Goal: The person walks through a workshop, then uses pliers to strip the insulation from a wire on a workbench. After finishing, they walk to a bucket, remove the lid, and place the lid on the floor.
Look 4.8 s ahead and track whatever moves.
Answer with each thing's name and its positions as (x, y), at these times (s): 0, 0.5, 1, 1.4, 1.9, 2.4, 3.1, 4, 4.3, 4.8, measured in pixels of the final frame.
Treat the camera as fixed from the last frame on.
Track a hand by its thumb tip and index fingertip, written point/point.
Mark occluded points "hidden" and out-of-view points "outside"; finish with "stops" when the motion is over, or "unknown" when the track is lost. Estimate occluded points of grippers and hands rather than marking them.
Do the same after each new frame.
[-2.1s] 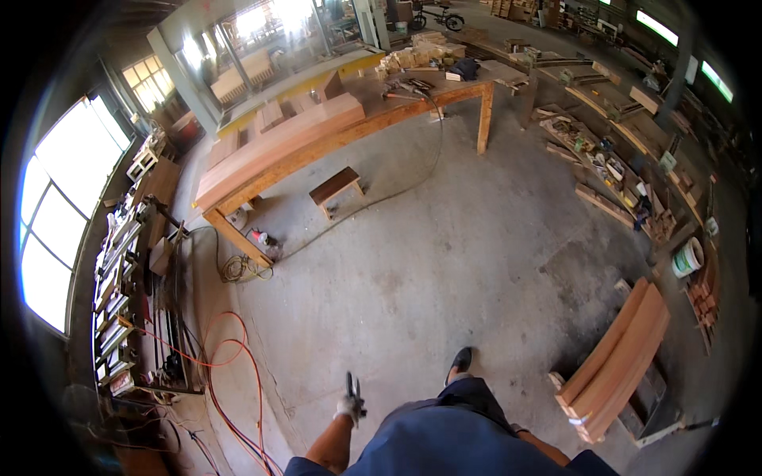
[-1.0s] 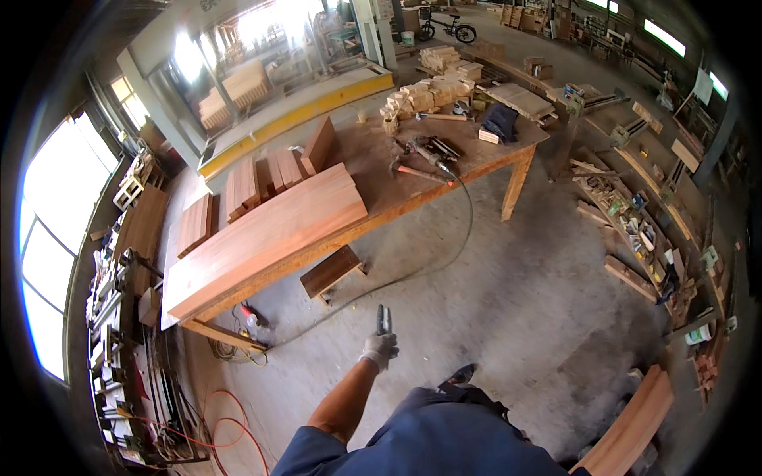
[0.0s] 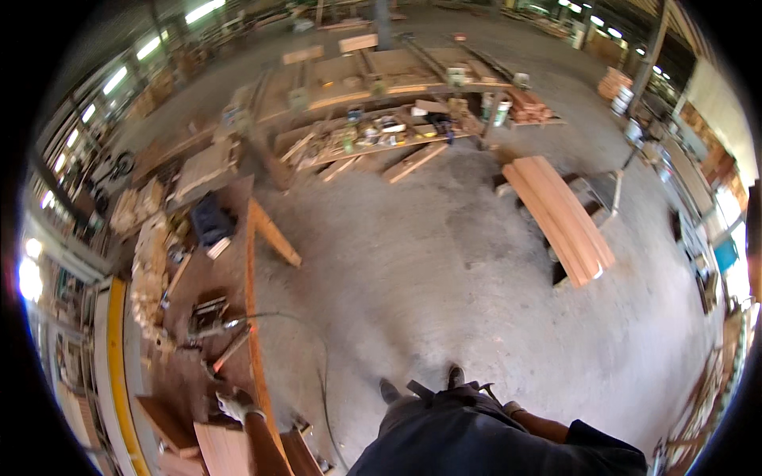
long-handled metal ladle: (492, 394) (515, 399) (564, 383) (611, 337) (641, 272) (655, 247) (665, 203) (644, 158) (645, 148) (639, 150)
left hand: (239, 396)/(219, 394) (433, 378)/(431, 375) (455, 371)/(452, 371) (518, 336)/(510, 336) (649, 290)/(649, 295) (658, 260)/(655, 262) (670, 208)/(670, 214) (645, 163)/(648, 168) (646, 151)/(648, 156) (616, 149)/(616, 152)
right hand: (494, 412)/(501, 414) (510, 418)/(510, 419) (555, 396)/(546, 401) (604, 358)/(598, 363) (644, 294)/(640, 295) (674, 262)/(669, 262) (674, 223)/(673, 226) (659, 169)/(660, 176) (658, 157)/(657, 162) (645, 155)/(646, 160)

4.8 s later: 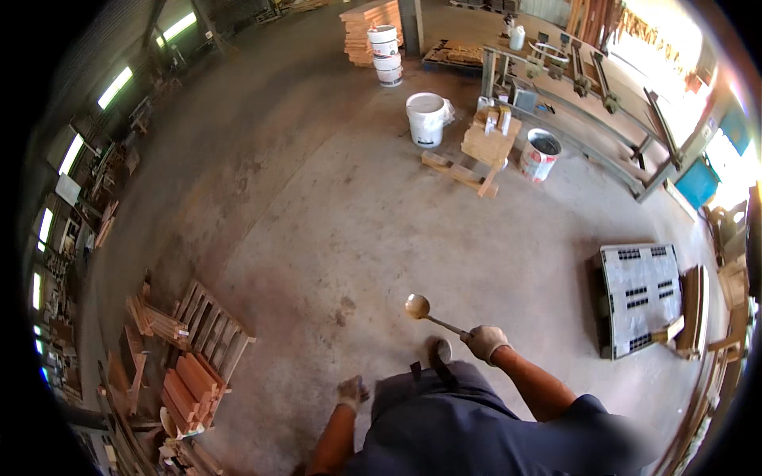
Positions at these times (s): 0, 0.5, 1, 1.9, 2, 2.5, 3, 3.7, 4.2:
long-handled metal ladle: (438, 321) (422, 258) (417, 195) (426, 136) (424, 137) stops
left hand: (358, 375)/(364, 379) (361, 359)/(359, 360) (316, 195)/(320, 198) (374, 141)/(373, 144) (384, 134)/(382, 138) (406, 127)/(406, 131) (410, 135)/(409, 139) (412, 130)/(410, 135) (409, 124)/(405, 124)
right hand: (462, 338)/(473, 343) (439, 271)/(441, 284) (428, 209)/(424, 217) (429, 143)/(422, 148) (426, 143)/(420, 148) (416, 144)/(410, 148) (423, 136)/(419, 140) stops

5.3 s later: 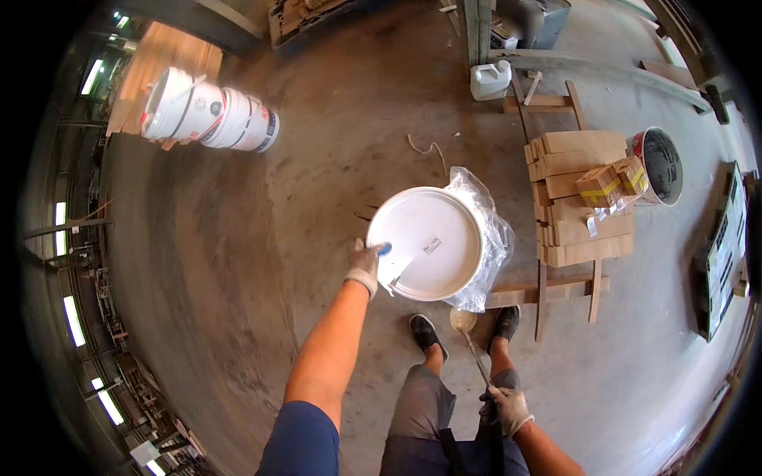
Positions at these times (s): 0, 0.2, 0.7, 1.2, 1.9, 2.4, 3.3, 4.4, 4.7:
long-handled metal ladle: (474, 350) (469, 354) (472, 362) (488, 391) (489, 379) (489, 371) (475, 335) (489, 298) (485, 305)
round white bucket lid: (425, 243) (431, 242) (406, 325) (470, 319) (574, 321) (564, 297) stops
clear plastic liner bag: (494, 238) (494, 238) (494, 238) (494, 238) (494, 238) (494, 238) (447, 234) (453, 255) (466, 256)
left hand: (383, 246)/(377, 240) (418, 206)/(408, 192) (372, 342)/(374, 335) (418, 334)/(417, 330) (557, 332)/(546, 319) (457, 308)/(445, 289) (372, 229)/(393, 226) (398, 279)/(409, 283) (415, 321)/(410, 325)
right hand: (491, 388)/(483, 400) (485, 394)/(477, 405) (484, 390)/(477, 400) (492, 399)/(486, 410) (500, 404)/(492, 413) (510, 418)/(509, 424) (504, 402)/(508, 409) (522, 324)/(523, 342) (515, 335)/(513, 350)

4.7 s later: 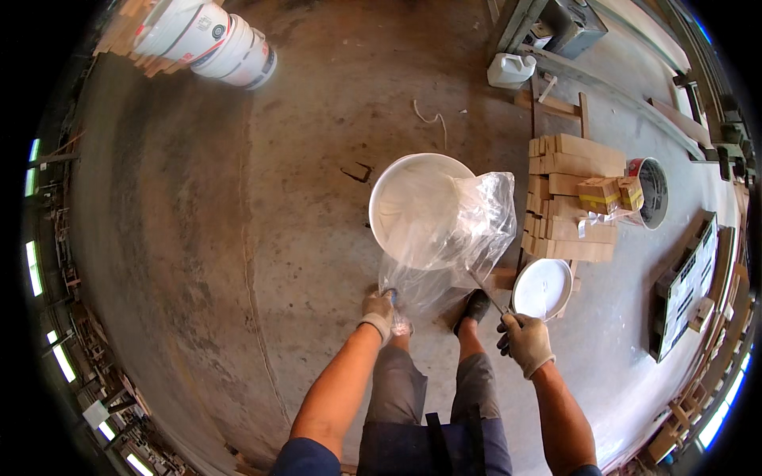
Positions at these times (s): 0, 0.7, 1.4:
clear plastic liner bag: (458, 232) (483, 221) (485, 202)
left hand: (395, 290)/(387, 294) (456, 275)/(453, 262) (438, 241)/(437, 241)
right hand: (507, 317)/(502, 332) (514, 334)/(512, 348) (516, 338)/(510, 349)

